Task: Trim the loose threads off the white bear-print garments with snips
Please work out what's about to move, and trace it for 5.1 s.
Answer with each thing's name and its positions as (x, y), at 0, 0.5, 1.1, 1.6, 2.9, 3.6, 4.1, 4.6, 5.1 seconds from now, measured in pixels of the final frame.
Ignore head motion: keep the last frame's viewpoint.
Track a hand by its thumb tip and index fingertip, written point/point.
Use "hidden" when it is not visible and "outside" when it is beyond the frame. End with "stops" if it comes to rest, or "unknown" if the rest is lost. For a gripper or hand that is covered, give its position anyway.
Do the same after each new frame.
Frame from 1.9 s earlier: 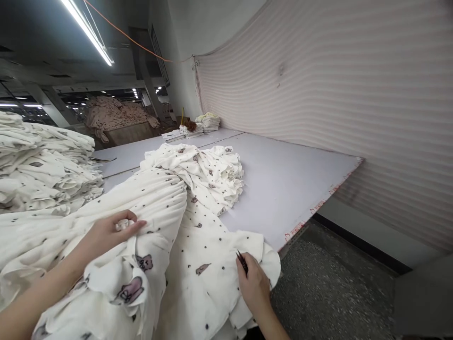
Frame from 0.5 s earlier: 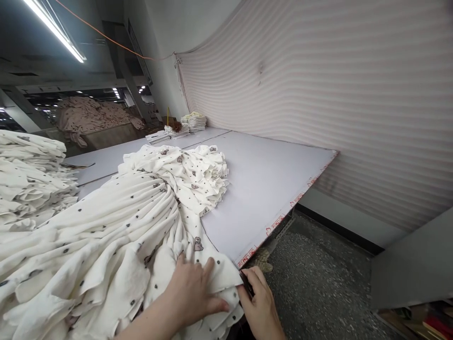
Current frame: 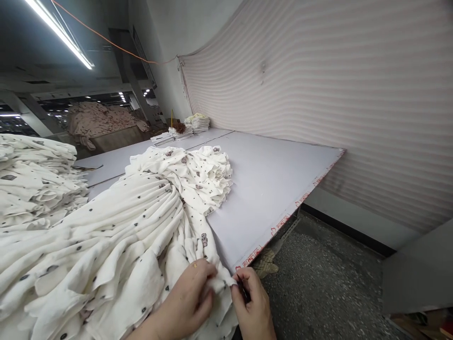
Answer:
black thread snips: (242, 286) (232, 280) (235, 270) hidden (260, 260) (251, 256) (242, 271) (235, 268) (236, 270)
bunch of white bear-print garments: (145, 241) (143, 240) (142, 237) (141, 239) (127, 264) (136, 246) (147, 235) (148, 233) (149, 230)
left hand: (211, 289)/(217, 284) (216, 268)/(216, 276) (218, 265)/(216, 270) (221, 272)/(219, 275) (123, 233)/(123, 236) (221, 258)/(223, 256) (215, 267)/(210, 273) (213, 271)/(212, 277) (216, 255)/(217, 252)
right hand: (237, 284)/(234, 282) (224, 274)/(219, 274) (223, 270)/(223, 272) (216, 270)/(213, 281) (253, 253)/(250, 261) (236, 252)/(234, 250) (235, 273)/(233, 268) (231, 273)/(226, 274) (229, 261)/(225, 256)

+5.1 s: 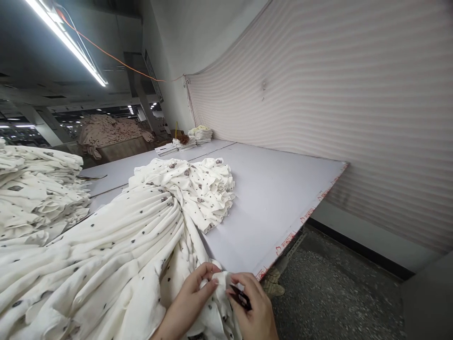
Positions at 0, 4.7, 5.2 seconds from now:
black thread snips: (240, 297) hidden (255, 201)
bunch of white bear-print garments: (149, 249) (54, 320) (183, 232)

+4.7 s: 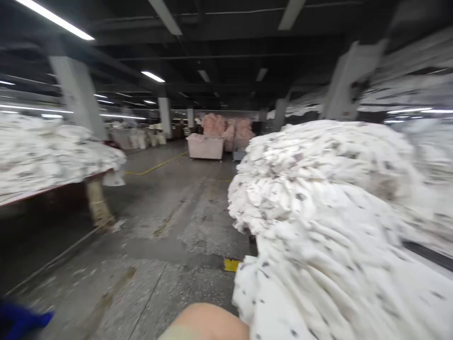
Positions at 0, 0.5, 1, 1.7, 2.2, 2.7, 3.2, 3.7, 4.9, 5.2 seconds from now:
bunch of white bear-print garments: (347, 269) outside hidden hidden hidden hidden hidden hidden hidden hidden

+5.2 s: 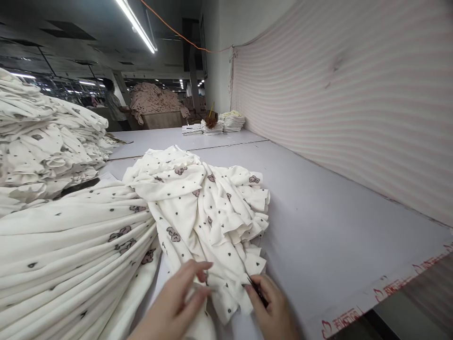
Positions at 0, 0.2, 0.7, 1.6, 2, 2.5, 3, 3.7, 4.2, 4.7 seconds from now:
black thread snips: (257, 290) (257, 288) (251, 281) (228, 303) (228, 310) (219, 323) (216, 325) (221, 288) (224, 288) (225, 279)
bunch of white bear-print garments: (166, 231) (169, 230) (168, 232) (156, 235) stops
left hand: (201, 286)/(207, 264) (225, 290)/(238, 272) (203, 281)/(197, 282) (189, 296)/(190, 303) (189, 306)/(187, 329) (189, 307)/(185, 328) (191, 306)/(187, 329) (204, 283)/(205, 290) (204, 283)/(206, 287) (205, 286)/(208, 290)
right hand: (250, 282)/(248, 284) (251, 285)/(246, 287) (245, 271)/(241, 270) (215, 299)/(213, 299) (220, 314)/(216, 301) (212, 326)/(205, 307) (214, 330)/(206, 308) (213, 286)/(213, 287) (213, 287)/(210, 281) (216, 271)/(213, 280)

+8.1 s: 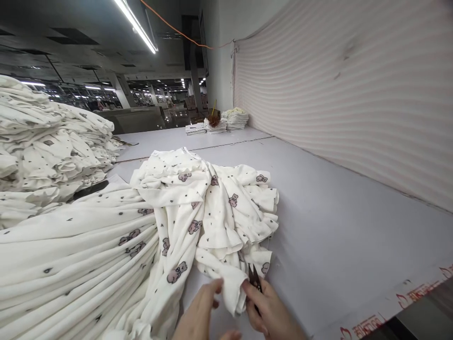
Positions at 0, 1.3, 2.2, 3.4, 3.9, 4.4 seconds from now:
black thread snips: (255, 280) (232, 285) (227, 282) (263, 225) (240, 250) (264, 248)
bunch of white bear-print garments: (173, 238) (166, 239) (166, 237) (170, 229) (175, 227) (189, 229)
left hand: (227, 313)/(223, 281) (212, 280)/(215, 286) (210, 284)/(215, 281) unknown
right hand: (243, 273)/(241, 283) (221, 285)/(220, 281) (216, 281)/(216, 280) (262, 226)/(257, 220) (241, 253)/(239, 255) (254, 243)/(255, 259)

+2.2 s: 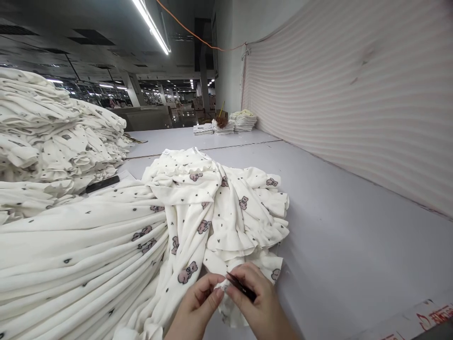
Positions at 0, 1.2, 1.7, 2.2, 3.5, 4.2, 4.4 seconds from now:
black thread snips: (241, 287) (274, 230) (250, 254) (278, 254) (269, 259) (256, 280) (253, 280)
bunch of white bear-print garments: (180, 236) (180, 227) (186, 227) (203, 229) (194, 236) (186, 237) (186, 237)
right hand: (230, 284)/(230, 283) (273, 231)/(268, 225) (251, 258)/(249, 260) (268, 249)/(269, 265) (254, 255)/(256, 264) (252, 284)/(245, 270) (251, 284)/(242, 274)

